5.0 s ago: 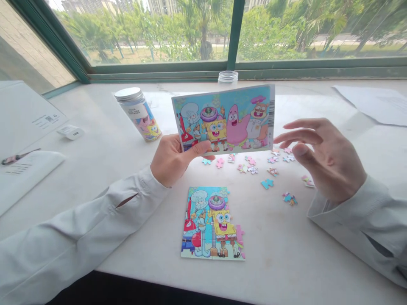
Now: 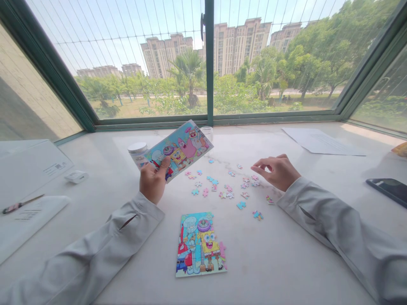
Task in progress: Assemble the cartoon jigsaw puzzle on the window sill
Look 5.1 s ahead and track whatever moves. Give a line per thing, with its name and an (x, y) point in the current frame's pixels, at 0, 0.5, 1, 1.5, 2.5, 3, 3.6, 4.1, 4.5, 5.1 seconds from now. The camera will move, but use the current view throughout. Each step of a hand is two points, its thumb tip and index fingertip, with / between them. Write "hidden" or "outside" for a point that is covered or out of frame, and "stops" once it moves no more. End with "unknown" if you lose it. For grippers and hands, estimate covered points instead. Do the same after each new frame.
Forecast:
cartoon reference picture card: (175, 152) (176, 152) (174, 151) (173, 150) (174, 146) (180, 150) (186, 155) stops
small pink jigsaw piece: (192, 177) (192, 177) (192, 177) (195, 181) (186, 183) (205, 198) (218, 233) stops
right hand: (252, 168)/(253, 170) (252, 166)/(254, 170) (240, 168)/(243, 170) (192, 181)/(194, 178) (188, 184)/(186, 180) (200, 197)/(201, 195) (215, 236)/(220, 232) (214, 233)/(216, 232) (213, 235)/(213, 226) (214, 200)/(218, 196)

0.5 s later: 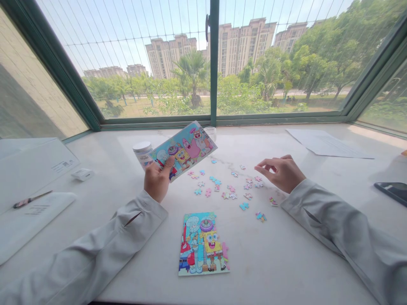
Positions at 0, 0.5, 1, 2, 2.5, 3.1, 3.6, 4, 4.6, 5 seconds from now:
cartoon reference picture card: (179, 152) (178, 151) (177, 150) (178, 146) (184, 151) (189, 155) (189, 155) (189, 155) (189, 155) (202, 167)
small pink jigsaw piece: (195, 177) (195, 177) (198, 181) (189, 183) (208, 199) (221, 234) stops
left hand: (175, 159)/(174, 157) (172, 156)/(173, 163) (169, 154)/(171, 162) (169, 153)/(171, 158) (176, 156)/(174, 170) (181, 160)/(180, 169) (180, 160)/(180, 165) (181, 160)/(181, 165) (181, 161)/(181, 166) (191, 170)/(193, 170)
right hand: (255, 168)/(257, 171) (243, 169)/(246, 171) (195, 181)/(197, 178) (190, 184)/(189, 180) (203, 197)/(204, 195) (218, 237)/(223, 232) (217, 234)/(218, 232) (216, 236)/(216, 227) (217, 200)/(221, 197) (227, 177)/(233, 153)

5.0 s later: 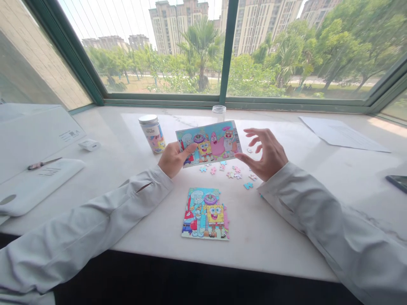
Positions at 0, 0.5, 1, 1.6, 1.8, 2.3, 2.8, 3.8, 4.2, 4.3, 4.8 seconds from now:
cartoon reference picture card: (209, 144) (215, 152) (214, 152) stops
right hand: (235, 155)/(243, 132) (236, 176)/(239, 131) (236, 174)/(237, 135) (235, 172)/(234, 140) (234, 172)/(233, 142) (234, 171)/(234, 143) (235, 169)/(235, 142) (234, 171)/(233, 145) stops

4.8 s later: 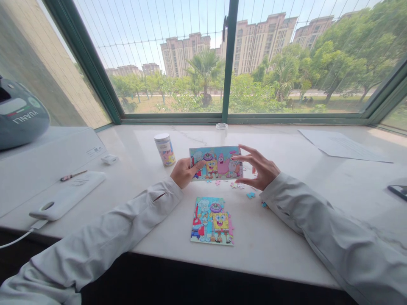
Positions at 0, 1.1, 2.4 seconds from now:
right hand: (237, 181)/(233, 159) (235, 182)/(235, 154) (235, 167)/(241, 169)

